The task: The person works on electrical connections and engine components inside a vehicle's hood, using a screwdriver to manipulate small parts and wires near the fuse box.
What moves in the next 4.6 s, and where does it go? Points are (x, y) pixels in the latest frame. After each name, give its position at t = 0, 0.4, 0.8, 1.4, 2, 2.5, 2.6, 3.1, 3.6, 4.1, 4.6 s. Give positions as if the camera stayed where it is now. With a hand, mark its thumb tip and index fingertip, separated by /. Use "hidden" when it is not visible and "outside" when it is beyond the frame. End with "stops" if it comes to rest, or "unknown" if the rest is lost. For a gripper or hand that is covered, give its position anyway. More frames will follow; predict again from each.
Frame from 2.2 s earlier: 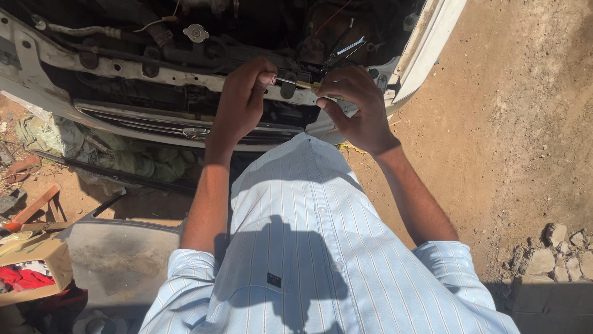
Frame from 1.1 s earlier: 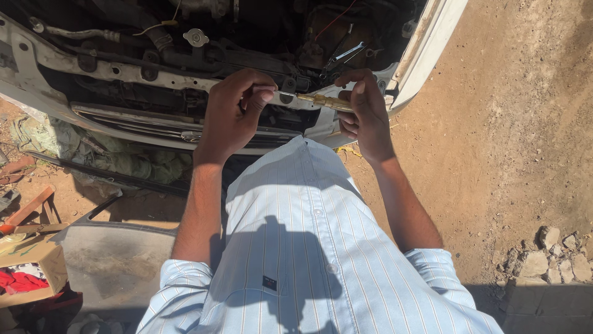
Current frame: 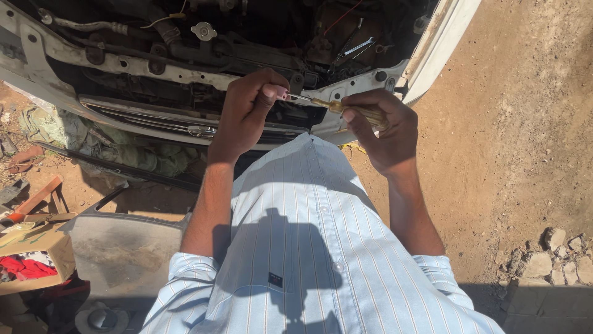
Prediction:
yellow-handled tester screwdriver: (339, 108) (352, 113) (345, 113) (354, 115) (348, 117) (349, 118) (349, 120) (343, 126) (340, 118) (363, 95) (287, 72)
small pink cartridge fuse: (279, 93) (282, 97) (286, 98) (290, 94) (292, 96) (292, 98) (294, 99) (292, 97) (288, 91) (279, 90) (312, 94)
left hand: (275, 88)/(287, 97) (274, 86)/(288, 106) (277, 86)/(289, 107) (279, 85)/(288, 108) (280, 87)/(296, 108) (281, 88)/(298, 107) (283, 89)/(298, 109) (286, 88)/(297, 101) (291, 82)/(292, 97) (271, 78)/(283, 95) (311, 93)/(315, 93)
right hand: (346, 114)/(349, 104) (355, 122)/(361, 107) (347, 123)/(350, 108) (358, 122)/(359, 109) (349, 127)/(356, 112) (352, 127)/(356, 113) (349, 128)/(355, 113) (345, 135)/(345, 120) (341, 130)/(342, 115) (380, 108)/(372, 91) (301, 125)/(306, 100)

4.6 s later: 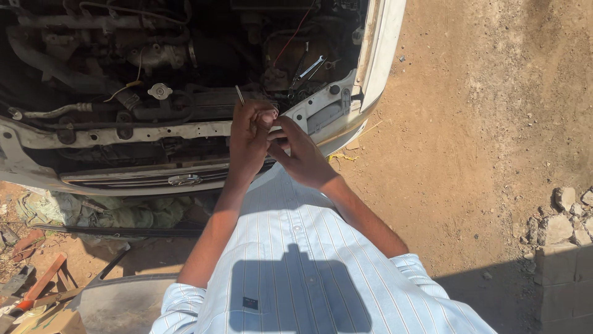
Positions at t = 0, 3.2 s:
yellow-handled tester screwdriver: (243, 100) (231, 118)
left hand: (270, 114)/(275, 113) (255, 103)/(252, 108)

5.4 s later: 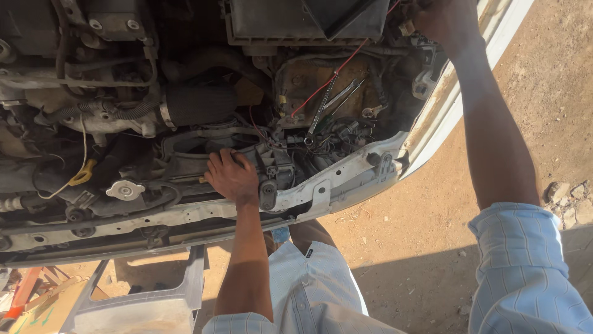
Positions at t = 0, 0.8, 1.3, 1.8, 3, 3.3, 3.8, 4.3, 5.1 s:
yellow-handled tester screwdriver: (204, 179) (210, 173) (208, 175) (209, 176) (196, 188) (232, 294) (247, 315) outside outside
small pink cartridge fuse: hidden hidden hidden hidden (323, 276) (281, 289) outside outside outside
left hand: (236, 155)/(234, 156) (242, 150)/(238, 151) (240, 151)/(238, 151) (242, 149)/(238, 148) (230, 171)/(225, 168) (221, 288)/(234, 267) outside outside outside
right hand: (425, 12)/(423, 8) (418, 4)/(428, 15) outside/(440, 6) outside/(435, 4) (324, 288)/(322, 270) (282, 301)/(280, 283) outside/(277, 324) outside/(286, 330) outside

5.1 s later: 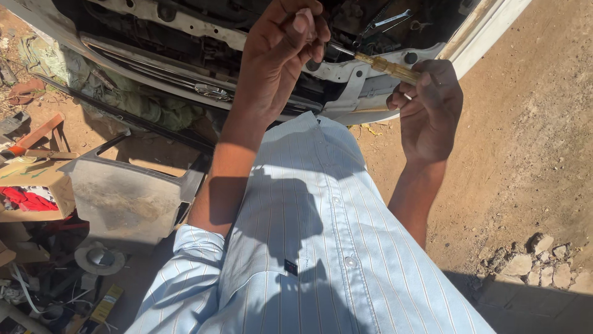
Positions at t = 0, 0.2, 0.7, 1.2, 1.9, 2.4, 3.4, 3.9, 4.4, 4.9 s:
yellow-handled tester screwdriver: (385, 66) (403, 67) (387, 67) (361, 63) (394, 84) (393, 108) (363, 120) (368, 111) (370, 113) (371, 116)
small pink cartridge fuse: (307, 20) (307, 29) (278, 46) (294, 60) (331, 62) (335, 71) (329, 73) (334, 58) (336, 64) (337, 68)
left hand: (295, 29)/(312, 17) (299, 32)/(312, 28) (272, 48)/(284, 43) (292, 61)/(299, 52) (328, 61)/(343, 58) (338, 60)/(343, 72) (324, 61)/(328, 75) (336, 36)/(341, 62) (334, 40)/(341, 71) (339, 48)/(345, 72)
right hand: (429, 76)/(420, 71) (443, 77)/(434, 74) (424, 65)/(419, 68) (409, 67)/(403, 58) (433, 102)/(434, 91) (392, 119)/(405, 104) (360, 128)/(363, 122) (360, 119)/(369, 106) (370, 122)/(372, 112) (366, 123)/(373, 113)

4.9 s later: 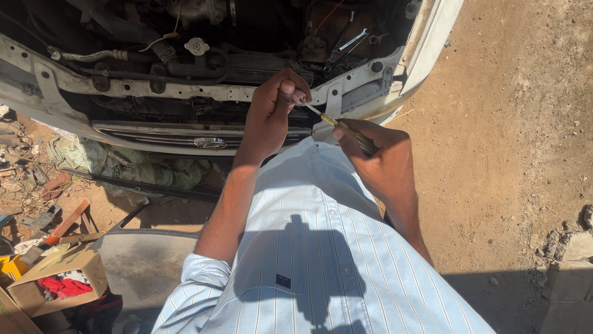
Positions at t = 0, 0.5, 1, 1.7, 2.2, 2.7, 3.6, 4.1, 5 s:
yellow-handled tester screwdriver: (340, 127) (330, 127) (338, 122) (352, 127) (350, 131) (331, 129) (341, 117) (327, 116) (346, 114)
small pink cartridge fuse: (298, 96) (299, 88) (316, 103) (301, 100) (305, 100) (293, 95) (296, 97) (290, 93) (297, 94)
left hand: (294, 80)/(307, 99) (285, 90)/(300, 88) (304, 91)/(319, 110) (290, 87)/(311, 106) (305, 86)/(310, 100) (287, 77)/(297, 93) (291, 81)/(298, 95) (287, 76)/(295, 92) (293, 75)/(302, 99)
right hand: (337, 133)/(342, 125) (327, 136)/(333, 130) (346, 133)/(344, 126) (350, 135)/(354, 115) (346, 138)/(348, 121) (332, 140)/(332, 121) (341, 123)/(337, 112) (329, 127)/(327, 108) (338, 121)/(334, 101)

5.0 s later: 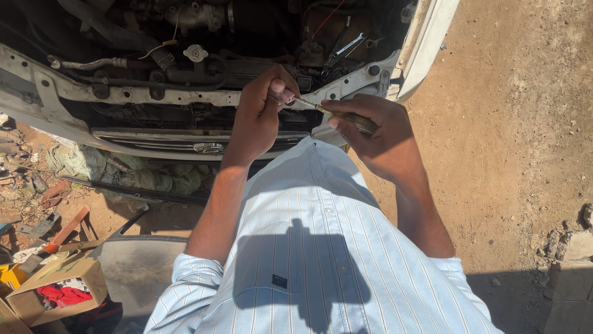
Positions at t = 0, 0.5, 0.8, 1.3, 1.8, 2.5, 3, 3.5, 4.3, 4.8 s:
yellow-handled tester screwdriver: (336, 113) (333, 123) (330, 125) (316, 118) (325, 118) (320, 115) (322, 116) (320, 120) (324, 123) (294, 114)
small pink cartridge fuse: (287, 96) (288, 92) (289, 91) (290, 91) (279, 92) (270, 93) (271, 90) (273, 92) (275, 107) (271, 95)
left hand: (282, 77)/(293, 100) (277, 75)/(296, 95) (276, 76)/(297, 97) (276, 89)/(291, 90) (275, 75)/(286, 94) (261, 77)/(280, 99) (256, 77)/(283, 90) (263, 78)/(284, 90) (265, 88)/(283, 107) (257, 85)/(275, 91)
right hand: (329, 120)/(324, 101) (329, 130)/(324, 107) (329, 134)/(323, 111) (320, 136)/(317, 112) (323, 127)/(317, 107) (313, 125)/(308, 104) (315, 123)/(312, 103) (316, 125)/(312, 107) (318, 126)/(312, 109) (299, 133)/(299, 109)

